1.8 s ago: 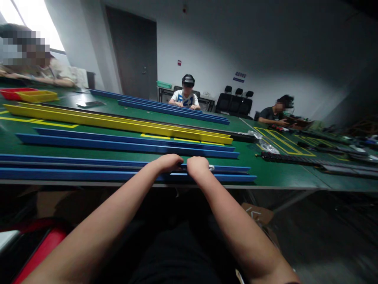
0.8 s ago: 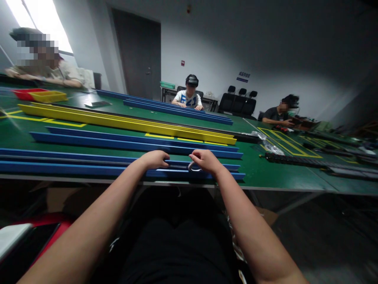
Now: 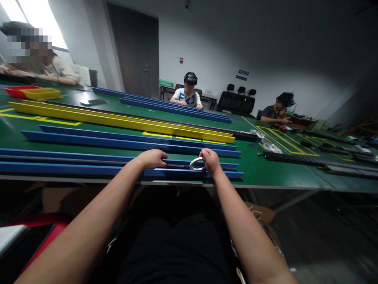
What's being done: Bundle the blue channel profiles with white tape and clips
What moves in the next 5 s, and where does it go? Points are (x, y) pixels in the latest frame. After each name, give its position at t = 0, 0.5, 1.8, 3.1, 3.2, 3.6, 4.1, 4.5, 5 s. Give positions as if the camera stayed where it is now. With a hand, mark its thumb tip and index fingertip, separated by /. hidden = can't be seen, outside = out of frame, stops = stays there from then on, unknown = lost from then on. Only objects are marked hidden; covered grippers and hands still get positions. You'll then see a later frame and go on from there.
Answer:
white tape roll: (197, 164) (197, 164) (191, 162) (186, 160) (186, 160) (184, 161) (185, 157) (189, 155) (188, 156)
left hand: (166, 164)/(164, 164) (176, 166)/(175, 164) (187, 163)/(188, 161) (182, 155)/(181, 160) (181, 156)/(179, 161) (183, 160)/(183, 164) (183, 153)/(183, 159) stops
right hand: (203, 150)/(200, 158) (203, 151)/(201, 158) (191, 159)/(191, 159) (191, 159)/(191, 161) (191, 160)/(191, 161) (190, 161)/(192, 163) (190, 160)/(190, 158) (195, 156)/(193, 156) (192, 157)/(191, 154)

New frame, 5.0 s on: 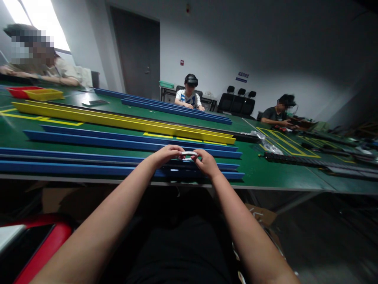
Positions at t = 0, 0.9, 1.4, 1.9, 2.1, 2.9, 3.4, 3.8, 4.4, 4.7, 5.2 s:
left hand: (183, 154)/(185, 157) (186, 156)/(183, 159) (185, 157)/(184, 159) (185, 153)/(184, 157) (185, 153)/(186, 154) (185, 153)/(182, 154) (185, 157)/(183, 158) (184, 167)/(183, 165) (184, 167)/(183, 168) stops
right hand: (193, 158)/(192, 154) (194, 157)/(193, 157) (196, 156)/(194, 156) (195, 155)/(194, 157) (195, 156)/(194, 157) (196, 158)/(193, 156) (200, 162)/(192, 159) (200, 169)/(190, 170) (196, 169)/(195, 171) stops

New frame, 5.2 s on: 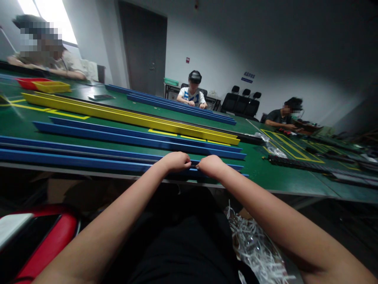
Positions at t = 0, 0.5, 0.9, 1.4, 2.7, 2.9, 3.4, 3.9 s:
left hand: (190, 165)/(188, 168) (189, 158)/(184, 163) (188, 158)/(186, 159) (188, 158)/(185, 161) (190, 159)/(186, 161) (191, 164)/(187, 161) (191, 166)/(188, 164) (194, 166)/(192, 164)
right hand: (202, 168)/(202, 171) (201, 168)/(200, 171) (199, 168)/(198, 169) (199, 168)/(198, 169) (204, 168)/(196, 167) (204, 168)/(195, 167) (203, 164)/(203, 165) (212, 167)/(215, 166)

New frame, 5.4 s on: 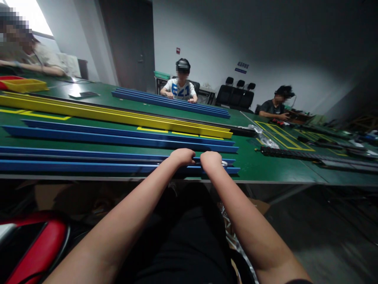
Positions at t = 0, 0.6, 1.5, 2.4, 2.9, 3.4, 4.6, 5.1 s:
white tape roll: (223, 163) (224, 164) (223, 163) (216, 160) (212, 159) (212, 160) hidden (217, 168)
long blue channel profile: (113, 163) (113, 164) (117, 165) (95, 162) stops
left hand: (195, 163)/(193, 160) (194, 163)/(193, 161) (190, 162)/(188, 161) (167, 161)/(165, 159) (168, 161)/(166, 158) (168, 161)/(166, 158) (184, 162)/(183, 159) (184, 162)/(183, 158)
right hand: (205, 159)/(204, 160) (205, 160)/(205, 161) (203, 158)/(202, 160) (191, 161)/(193, 159) (195, 161)/(193, 161) (195, 160)/(193, 160) unknown

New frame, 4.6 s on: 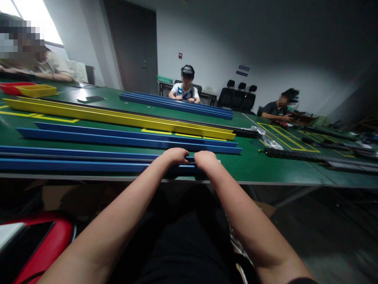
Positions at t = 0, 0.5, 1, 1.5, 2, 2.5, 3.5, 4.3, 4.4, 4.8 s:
white tape roll: hidden (222, 168) (225, 165) (229, 163) (227, 165) (227, 165) (231, 163) (217, 160) (216, 160) (209, 159)
long blue channel profile: (103, 163) (102, 163) (102, 163) (101, 163) (101, 163) (107, 163) (115, 163) (100, 164) stops
left hand: (188, 163)/(187, 160) (188, 163)/(187, 159) (188, 162)/(187, 159) (188, 162)/(188, 159) (191, 163)/(188, 160) (197, 163)/(194, 160) (197, 163)/(193, 161) (178, 163)/(175, 161) stops

